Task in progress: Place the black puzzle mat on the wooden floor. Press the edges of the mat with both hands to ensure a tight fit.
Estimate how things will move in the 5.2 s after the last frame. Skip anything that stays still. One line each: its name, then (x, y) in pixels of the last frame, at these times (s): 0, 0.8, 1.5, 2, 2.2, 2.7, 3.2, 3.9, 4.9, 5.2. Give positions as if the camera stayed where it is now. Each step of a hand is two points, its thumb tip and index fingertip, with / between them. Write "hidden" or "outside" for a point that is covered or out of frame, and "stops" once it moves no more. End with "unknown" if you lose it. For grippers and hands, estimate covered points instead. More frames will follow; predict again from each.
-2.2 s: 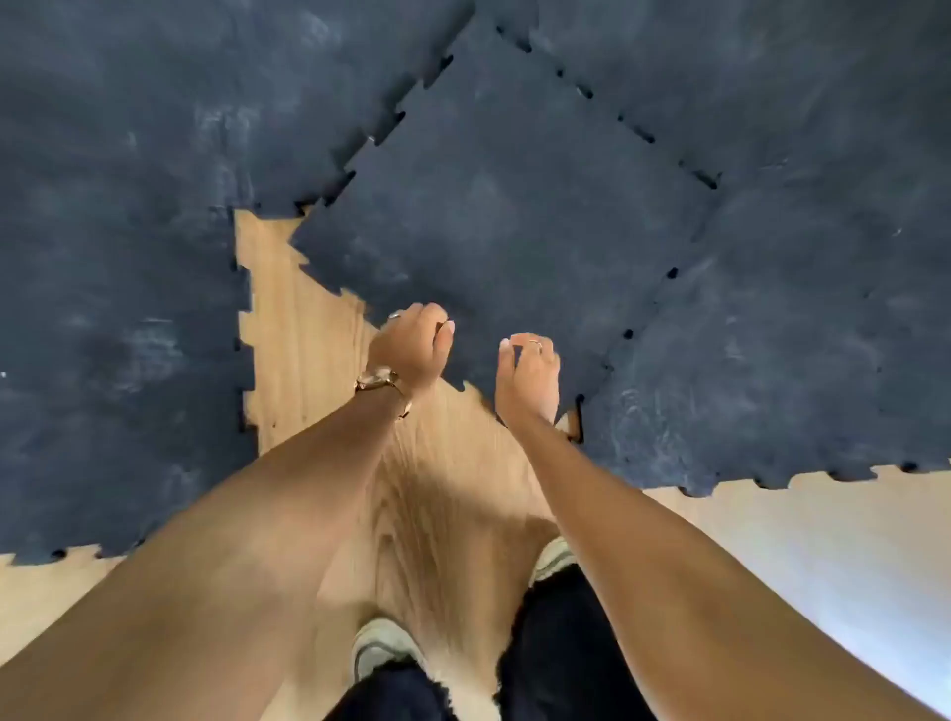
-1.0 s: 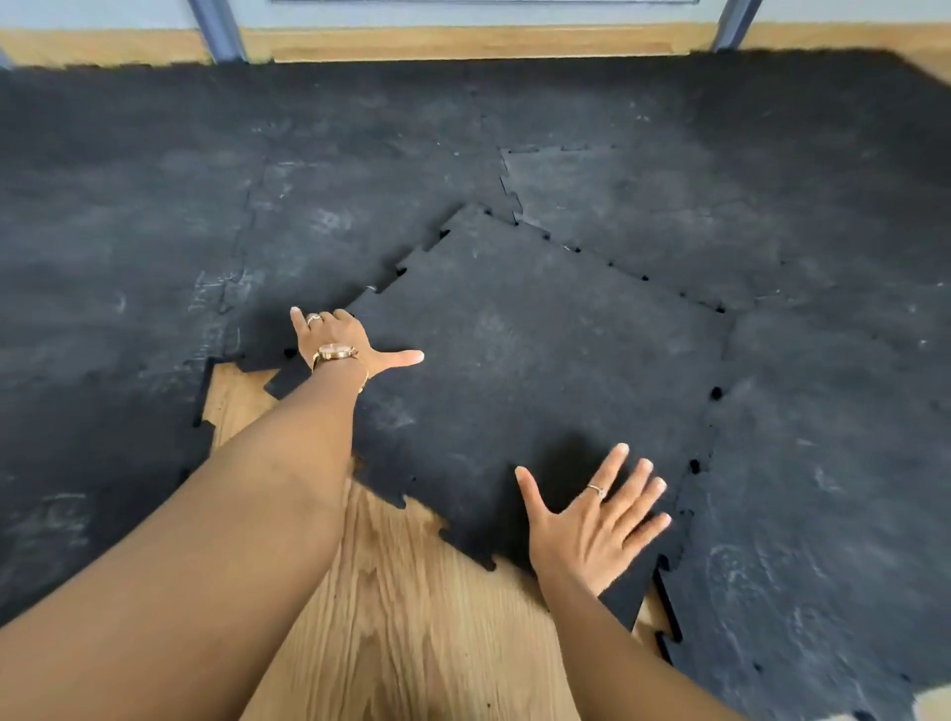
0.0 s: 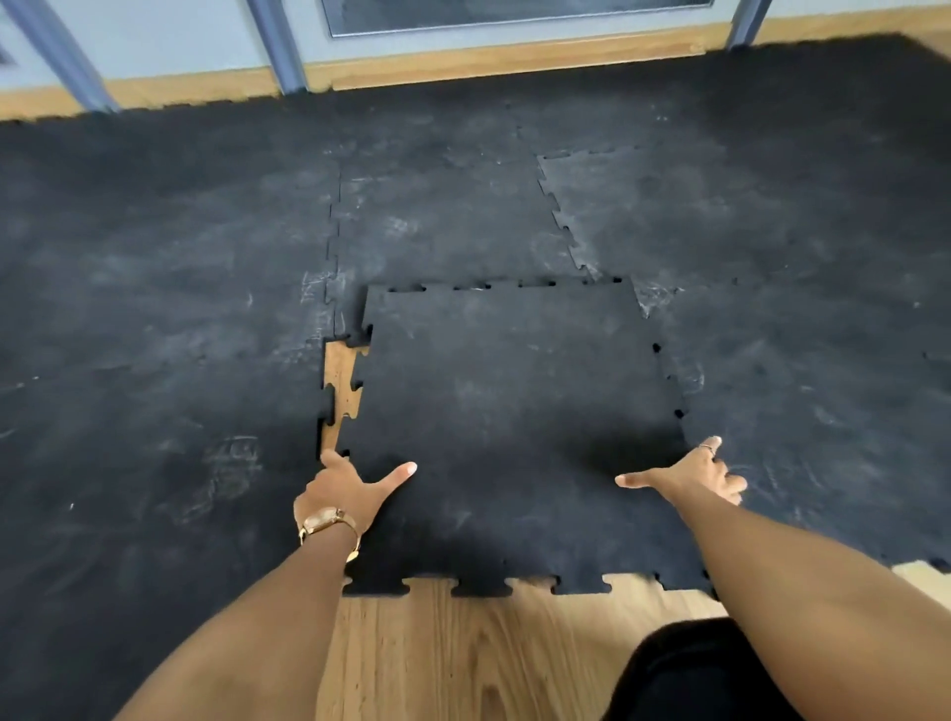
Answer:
black interlocking puzzle mat: (513, 416) (490, 471) (487, 474) (486, 467) (486, 465) (484, 463) (490, 461) (485, 460) (485, 444) (480, 451)
left hand: (412, 463)/(338, 470) (384, 541)/(309, 570) (387, 544)/(312, 572) (392, 538)/(321, 568) (393, 537)/(325, 581) (383, 547)/(320, 573) (544, 468)/(527, 444) (587, 457)/(559, 418) (585, 459)/(558, 418) (584, 450)/(554, 425)
right hand: (619, 480)/(719, 441) (634, 495)/(724, 473) (641, 498)/(695, 481) (635, 481)/(671, 467) (634, 485)/(673, 468) (635, 487)/(675, 464) (646, 506)/(695, 483) (660, 515)/(684, 509) (706, 427)/(743, 435) (698, 427)/(732, 431)

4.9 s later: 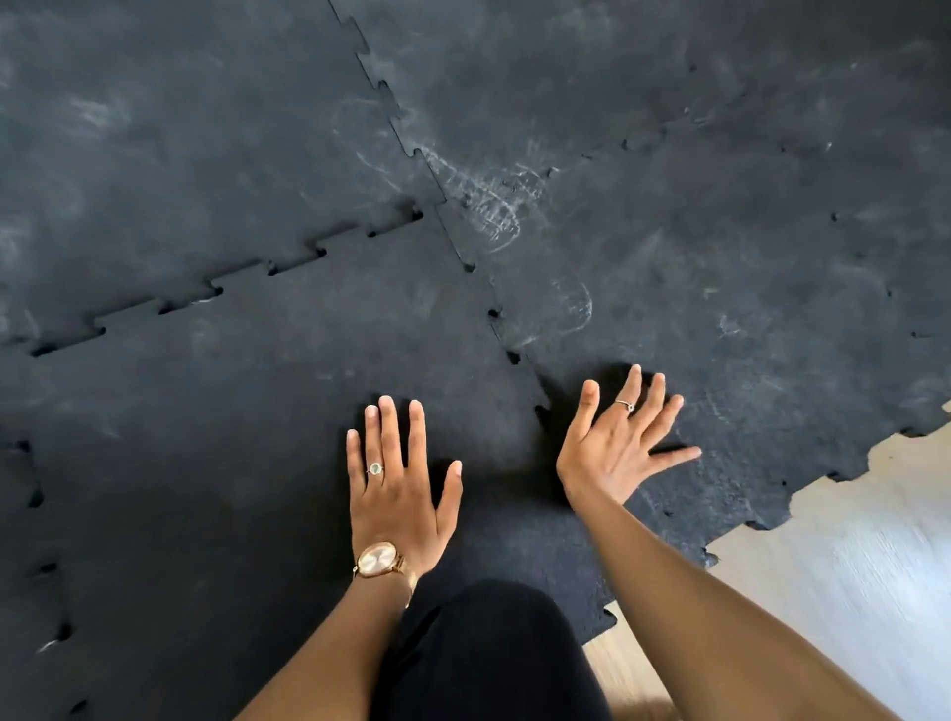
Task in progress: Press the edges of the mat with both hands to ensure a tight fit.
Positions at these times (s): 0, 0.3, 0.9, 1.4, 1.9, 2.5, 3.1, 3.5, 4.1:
black interlocking puzzle mat: (290, 505) (288, 513) (288, 502) (298, 475) (305, 458) (298, 435) stops
left hand: (449, 463)/(407, 409) (447, 449)/(406, 414) (419, 326)/(366, 286) (415, 306)/(362, 276) (414, 302)/(361, 267) (425, 143)/(391, 112) (389, 174)/(348, 125) (379, 174)/(342, 126) (294, 181)/(265, 155)
right hand: (595, 384)/(640, 374) (587, 385)/(627, 372) (548, 292)/(596, 297) (542, 293)/(589, 285) (492, 208)/(543, 210) (495, 215)/(535, 209) (488, 210)/(534, 207) (493, 213)/(541, 207) (411, 167)/(458, 151)

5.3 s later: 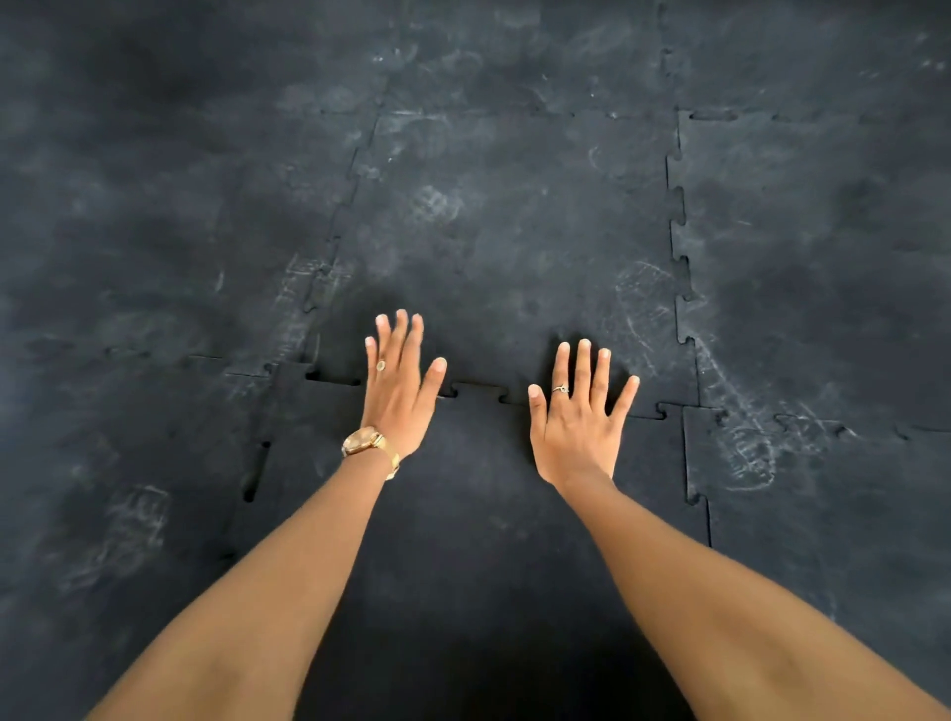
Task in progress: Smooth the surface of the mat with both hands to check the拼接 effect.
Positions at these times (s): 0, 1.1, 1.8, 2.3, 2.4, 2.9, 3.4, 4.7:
left hand: (437, 356)/(411, 316) (350, 344)/(347, 304) (338, 362)/(328, 317) (321, 416)/(296, 371) (326, 416)/(303, 369) (305, 421)/(303, 383) (314, 497)/(300, 442) (278, 632)/(270, 556)
right hand: (539, 391)/(569, 350) (443, 429)/(480, 392) (366, 323)/(403, 291) (356, 314)/(387, 280) (361, 309)/(391, 280) (266, 639)/(364, 496) (270, 651)/(357, 493) outside/(360, 664)

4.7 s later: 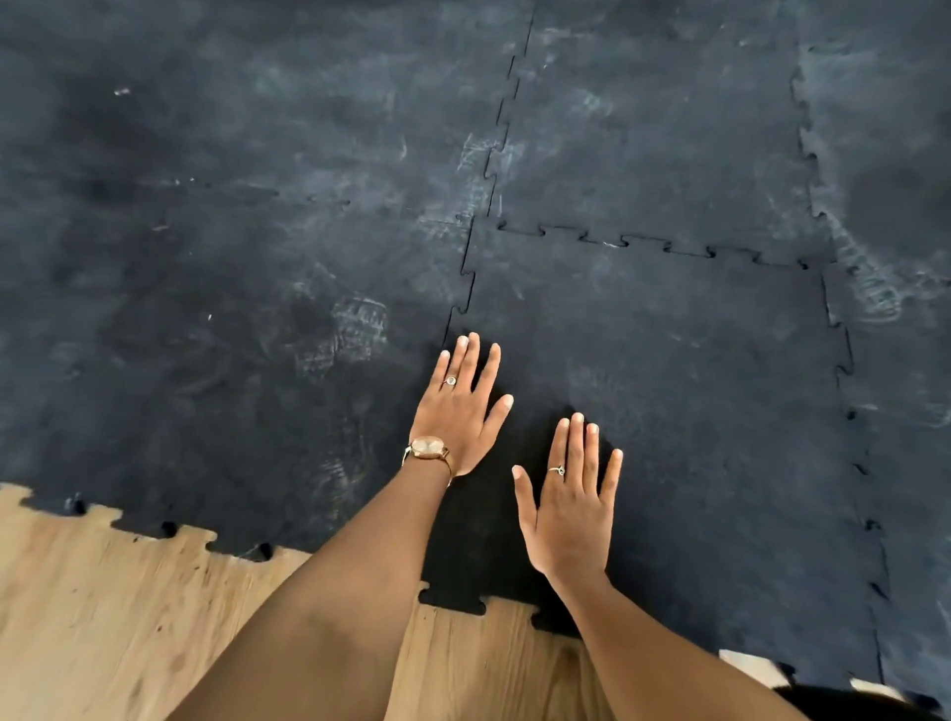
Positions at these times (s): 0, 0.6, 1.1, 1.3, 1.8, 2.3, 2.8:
left hand: (506, 396)/(489, 346) (506, 395)/(491, 347) (491, 469)/(478, 417) (495, 468)/(482, 415) (482, 460)/(483, 415) (491, 465)/(471, 411) (499, 472)/(474, 412)

